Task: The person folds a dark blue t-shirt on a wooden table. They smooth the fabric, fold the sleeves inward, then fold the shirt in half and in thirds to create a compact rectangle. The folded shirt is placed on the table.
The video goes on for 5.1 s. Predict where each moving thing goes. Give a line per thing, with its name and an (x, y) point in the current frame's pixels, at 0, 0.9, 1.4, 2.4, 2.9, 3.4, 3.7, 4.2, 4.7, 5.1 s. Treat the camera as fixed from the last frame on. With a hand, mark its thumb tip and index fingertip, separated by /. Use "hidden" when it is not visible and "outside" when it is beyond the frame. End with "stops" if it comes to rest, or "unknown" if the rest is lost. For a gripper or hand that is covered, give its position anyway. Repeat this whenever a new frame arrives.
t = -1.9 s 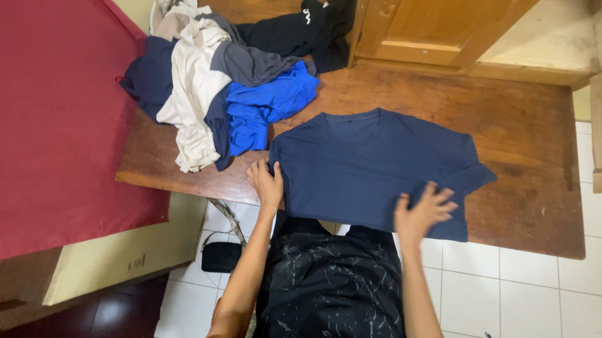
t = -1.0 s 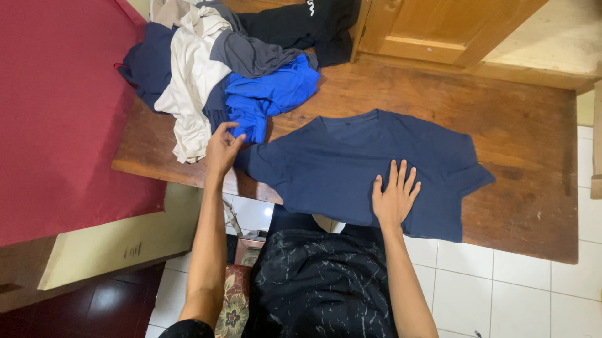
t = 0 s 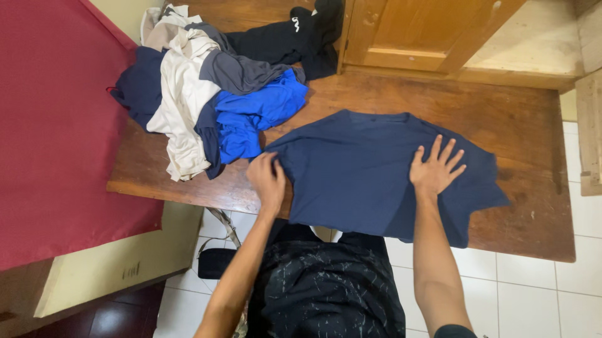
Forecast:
pile of mixed clothes: (218, 96) (218, 96) (218, 96) (218, 96) (218, 96) (218, 96) (218, 96) (217, 96) (211, 77) (209, 69)
left hand: (283, 161)/(276, 155) (277, 149)/(268, 136) (266, 148)/(266, 140) (356, 153)/(339, 134) (353, 134)/(337, 105) (326, 152)/(313, 131) (277, 155)/(266, 143) (258, 130)/(230, 115) (251, 109)/(222, 91) (303, 144)/(284, 125)
right hand: (420, 148)/(441, 136) (425, 152)/(446, 139) (423, 152)/(445, 140) (417, 152)/(432, 131) (407, 141)/(420, 121) (407, 137)/(421, 117) (406, 138)/(420, 119) (409, 140)/(423, 121) stops

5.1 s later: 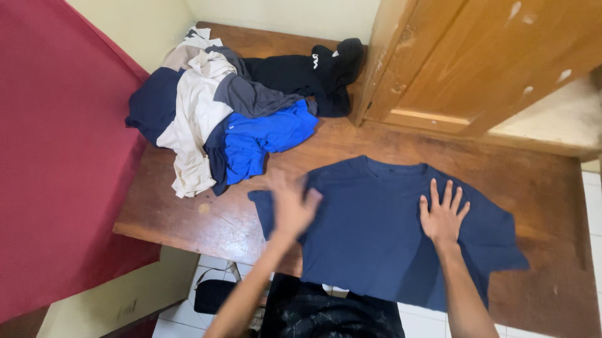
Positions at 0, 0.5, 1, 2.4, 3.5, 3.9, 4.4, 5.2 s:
dark blue t-shirt: (384, 237) (381, 239) (368, 237) (374, 230) (376, 234) (376, 229) (380, 231) (382, 230)
left hand: (315, 194)/(297, 174) (337, 215)/(328, 188) (316, 225)/(296, 203) (321, 203)/(302, 184) (358, 183)/(352, 158) (354, 158)/(346, 141) (337, 137)/(334, 128) (375, 161)/(367, 138)
right hand: (422, 199)/(434, 180) (408, 281)/(430, 268) (423, 233)/(437, 214) (403, 189)/(419, 168) (427, 262)/(449, 250) (435, 239)/(457, 238) (437, 234)/(460, 232) (442, 236)/(465, 227)

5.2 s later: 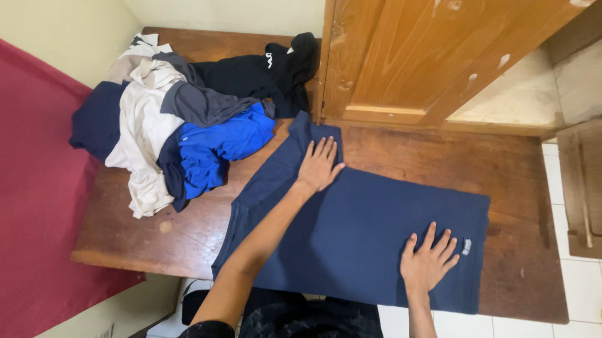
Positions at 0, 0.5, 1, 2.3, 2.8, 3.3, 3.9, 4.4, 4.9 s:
left hand: (343, 165)/(333, 142) (307, 183)/(297, 163) (265, 210)/(242, 192) (339, 196)/(332, 169) (278, 265)/(264, 240) (271, 261)/(255, 237) (295, 219)/(286, 199) (310, 180)/(293, 155) (319, 227)/(305, 203)
right hand: (415, 235)/(436, 223) (421, 236)/(442, 222) (416, 237)/(436, 221) (426, 243)/(445, 227) (419, 253)/(438, 237) (418, 258)/(437, 241) (358, 250)/(377, 230) (341, 247)/(357, 225) (340, 246)/(356, 225)

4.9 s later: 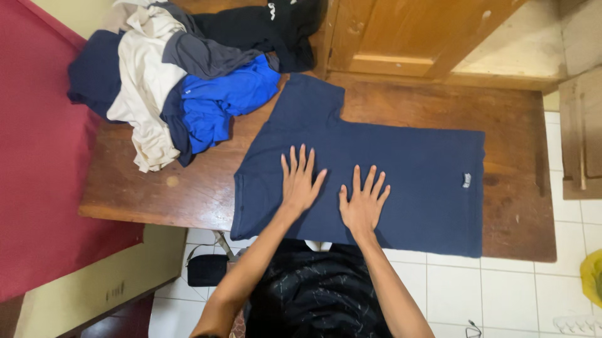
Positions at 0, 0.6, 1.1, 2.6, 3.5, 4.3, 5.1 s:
left hand: (322, 170)/(309, 148) (285, 187)/(274, 165) (279, 184)/(270, 165) (360, 187)/(355, 163) (340, 207)/(335, 181) (282, 183)/(269, 162) (278, 182)/(268, 162)
right hand: (343, 188)/(359, 168) (396, 189)/(422, 176) (294, 179)/(297, 157) (380, 193)/(393, 174) (381, 191)/(395, 172) (285, 200)/(290, 176) (343, 186)/(360, 167)

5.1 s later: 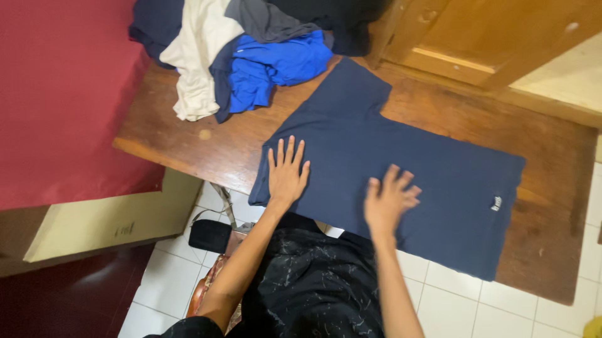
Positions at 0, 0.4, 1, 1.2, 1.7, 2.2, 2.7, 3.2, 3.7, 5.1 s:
dark blue t-shirt: (381, 180) (386, 182) (390, 189) (390, 189) (390, 189) (390, 189) (390, 189) (390, 189) (388, 188) (393, 182)
left hand: (308, 163)/(301, 141) (307, 165)/(300, 143) (327, 168)/(315, 144) (346, 182)/(341, 158) (342, 208)/(363, 196) (372, 240)/(380, 232) (384, 298)/(396, 312) (281, 211)/(278, 211) (288, 222)/(279, 208) (296, 149)/(303, 150)
right hand: (371, 181)/(393, 166) (331, 185)/(342, 164) (379, 189)/(399, 174) (344, 189)/(353, 168) (394, 199)/(415, 183) (396, 201)/(416, 186) (395, 203)/(415, 187) (437, 249)/(449, 239) (441, 272)/(464, 273) (482, 216)/(474, 205)

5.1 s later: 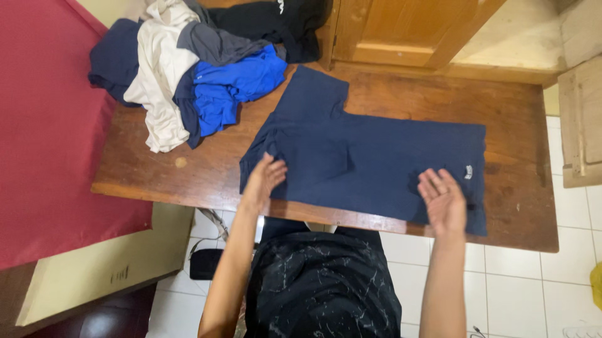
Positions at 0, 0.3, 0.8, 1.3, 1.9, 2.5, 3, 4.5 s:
dark blue t-shirt: (362, 167) (362, 164) (362, 168) (360, 168) (358, 170) (354, 157) (354, 156) (342, 165)
left hand: (266, 154)/(275, 155) (301, 194)/(293, 168) (306, 155)/(304, 151) (298, 106)/(293, 96) (295, 126)/(282, 116) (280, 101)/(278, 97) (277, 143)/(253, 132) (286, 191)/(292, 177)
right hand: (447, 181)/(439, 173) (383, 199)/(391, 186) (377, 202)/(380, 190) (376, 201)/(379, 191) (330, 117)/(345, 101) (335, 82)/(343, 81) (348, 131)/(362, 114) (427, 195)/(432, 186)

